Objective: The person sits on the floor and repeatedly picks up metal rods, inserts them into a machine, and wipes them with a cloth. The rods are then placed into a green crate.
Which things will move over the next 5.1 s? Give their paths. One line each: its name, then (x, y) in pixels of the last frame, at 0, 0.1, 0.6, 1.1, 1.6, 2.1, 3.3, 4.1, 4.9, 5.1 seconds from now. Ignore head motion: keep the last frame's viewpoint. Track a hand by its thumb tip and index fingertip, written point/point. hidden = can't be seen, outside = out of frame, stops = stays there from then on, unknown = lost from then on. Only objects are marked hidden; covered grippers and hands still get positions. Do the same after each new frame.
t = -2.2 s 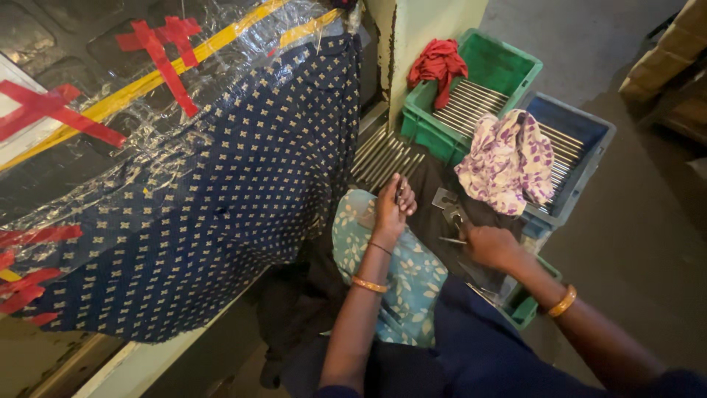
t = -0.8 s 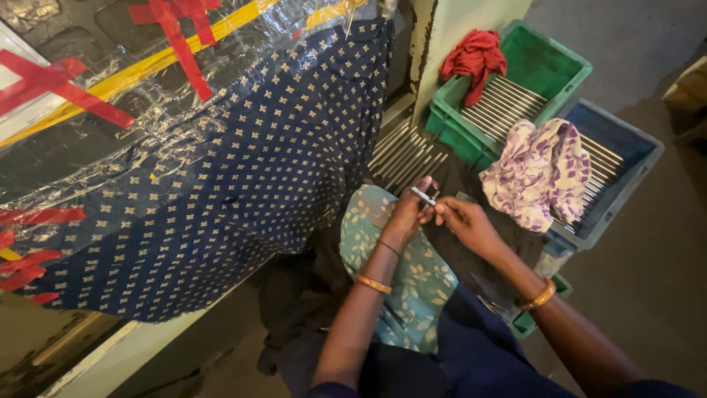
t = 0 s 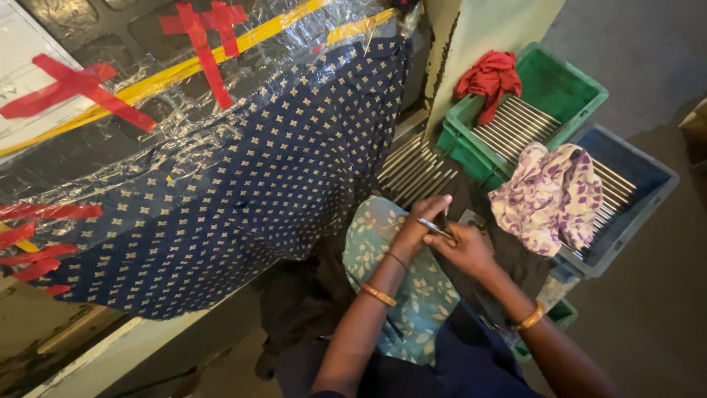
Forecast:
steel rod: (435, 229) (436, 228) (436, 228) (458, 219) (535, 191) (537, 197) (470, 211) (446, 218) stops
square notched metal gauge: (471, 219) (471, 219) (471, 219) (471, 219) (471, 219) (471, 215) (437, 202) (441, 213) (446, 222) (450, 215)
left hand: (447, 199)/(444, 211) (448, 198)/(444, 211) (448, 201)/(446, 213) (445, 198)/(442, 212) (437, 207)/(436, 195) (463, 225)/(465, 201) (434, 188)/(440, 199) (446, 193)/(452, 205) (452, 197)/(458, 211) (452, 196)/(458, 209)
right hand: (428, 241)/(442, 241) (429, 241)/(442, 241) (430, 238)/(445, 244) (450, 225)/(457, 228) (526, 198)/(531, 191) (529, 201)/(527, 199) (479, 227)/(473, 204) (454, 227)/(446, 233) (456, 225)/(447, 238) (447, 221)/(439, 231)

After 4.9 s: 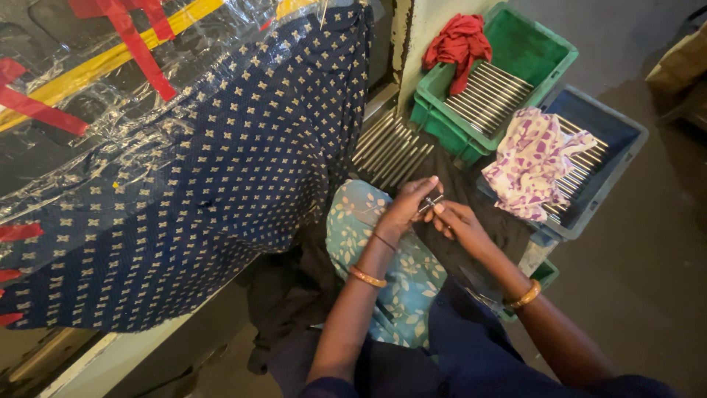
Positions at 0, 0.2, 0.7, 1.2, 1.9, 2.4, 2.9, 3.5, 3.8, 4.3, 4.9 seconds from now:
steel rod: (432, 203) (432, 201) (464, 193) (497, 221) (494, 235) (454, 192) (429, 198) (426, 196) (429, 195) (446, 194) (497, 56)
square notched metal gauge: (428, 205) (432, 197) (418, 185) (427, 178) stops
slotted metal gauge: (461, 222) (461, 222) (461, 222) (460, 227) (457, 220) (426, 193) (425, 202) (425, 207) (429, 202) (431, 190) (449, 219)
left hand: (433, 179)/(439, 192) (432, 177)/(439, 190) (423, 179)/(422, 171) (455, 232)/(463, 204) (454, 219)/(447, 215) (422, 175)/(425, 189) (428, 179)/(427, 195) (430, 181)/(430, 195) (429, 181)/(432, 196) (431, 182)/(437, 188) (441, 197)/(436, 200)
right hand: (438, 207)/(430, 221) (429, 204)/(421, 215) (453, 192)/(458, 204) (489, 226)/(485, 223) (507, 237)/(518, 239) (465, 207)/(458, 209) (441, 213)/(437, 213) (436, 210)/(430, 216) (442, 205)/(433, 216) (439, 198)/(445, 205) (487, 65)/(488, 62)

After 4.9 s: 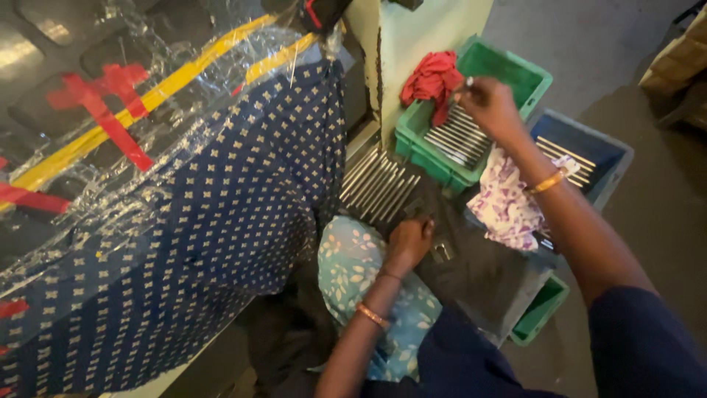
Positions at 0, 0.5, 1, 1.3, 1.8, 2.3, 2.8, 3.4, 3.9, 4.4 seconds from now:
steel rod: (466, 86) (451, 107) (445, 116) (440, 121) hidden hidden hidden hidden hidden hidden
left hand: (432, 224)/(428, 226) (431, 221)/(421, 227) (421, 233)/(419, 229) (419, 233)/(415, 232) (427, 228)/(426, 219) (430, 221)/(424, 223) (429, 234)/(430, 226) (435, 233)/(431, 226) (434, 230)/(430, 228) (432, 237)/(427, 234)
right hand: (458, 96)/(459, 92) (445, 114)/(449, 108) (442, 121)/(444, 117) (439, 129)/(444, 121) (452, 159)/(443, 150) (451, 161)/(437, 148) (451, 153)/(439, 143) (447, 152)/(438, 140) stops

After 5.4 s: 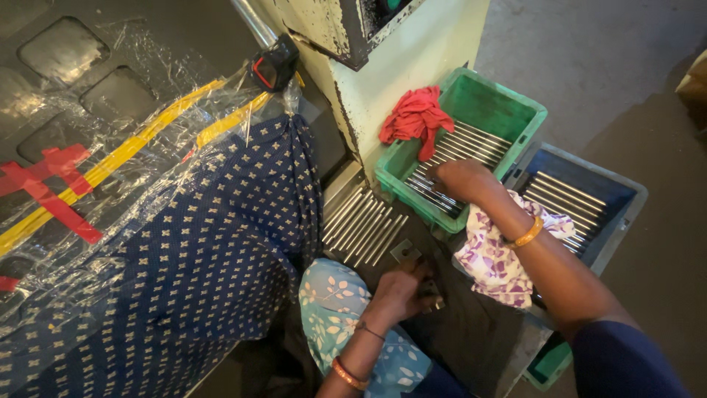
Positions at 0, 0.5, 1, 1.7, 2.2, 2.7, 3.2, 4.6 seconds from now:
left hand: (438, 301)/(431, 270) (437, 312)/(441, 280) (436, 313)/(442, 286) (443, 307)/(448, 287) (446, 311)/(434, 304) (441, 288)/(432, 292) (442, 289)/(431, 290) (440, 310)/(442, 272)

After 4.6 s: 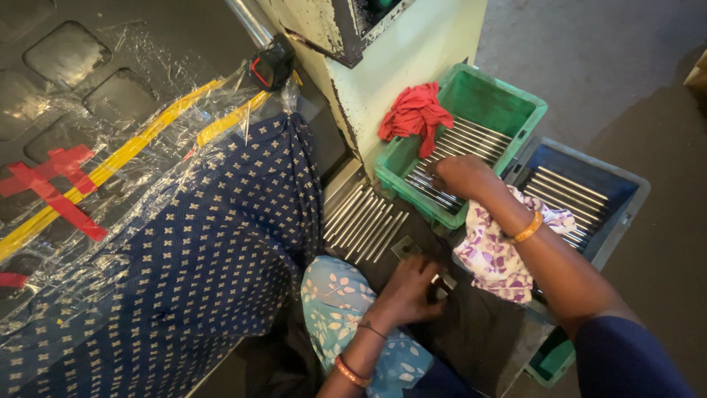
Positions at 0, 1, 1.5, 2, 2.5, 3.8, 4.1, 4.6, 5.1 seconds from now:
square notched metal gauge: (405, 248) (409, 253) (413, 253) (415, 257) (420, 260) hidden (416, 282) (411, 288) (411, 288)
slotted metal gauge: (443, 284) (426, 276) (428, 277) (428, 279) (430, 281) (435, 287) (429, 296) stops
left hand: (441, 307)/(442, 269) (428, 289)/(429, 272) (430, 289)/(429, 263) (431, 292)/(432, 272) (430, 287)/(434, 274) (431, 288)/(430, 280) (419, 307)/(421, 302) (400, 356)/(398, 350) (400, 361)/(397, 356)
right hand: (435, 184)/(432, 176) (436, 185)/(433, 177) (437, 185)/(434, 178) (437, 185)/(438, 178) (437, 184)/(432, 176) (436, 158)/(440, 154) (441, 149)/(444, 143) (449, 167)/(451, 155) (486, 249)/(506, 201)

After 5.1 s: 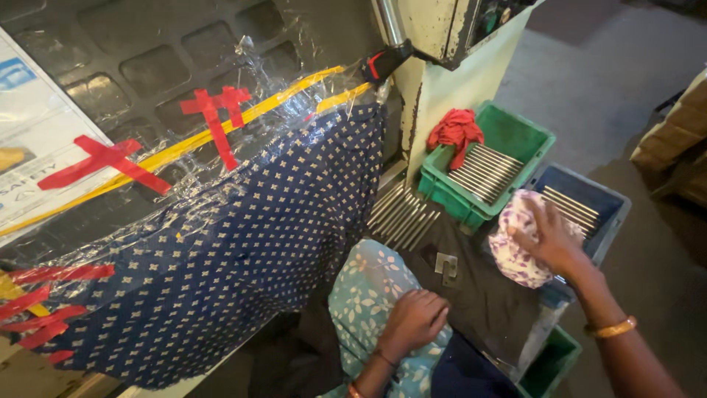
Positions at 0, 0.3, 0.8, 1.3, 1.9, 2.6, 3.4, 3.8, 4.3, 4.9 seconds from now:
steel rod: hidden hidden hidden hidden (425, 231) (425, 240) (462, 225) (449, 228) (451, 254) (455, 241)
white and purple floral cloth: (526, 239) (525, 251) (519, 239) (548, 206) (560, 222) stops
right hand: (511, 234)/(526, 198) (509, 245)/(520, 232) (517, 220)/(520, 229) (550, 213)/(563, 200) (430, 247)/(425, 234) (438, 242)/(425, 232) (451, 233)/(457, 224) (441, 234)/(444, 224) (434, 248)/(433, 233) (445, 250)/(442, 226)

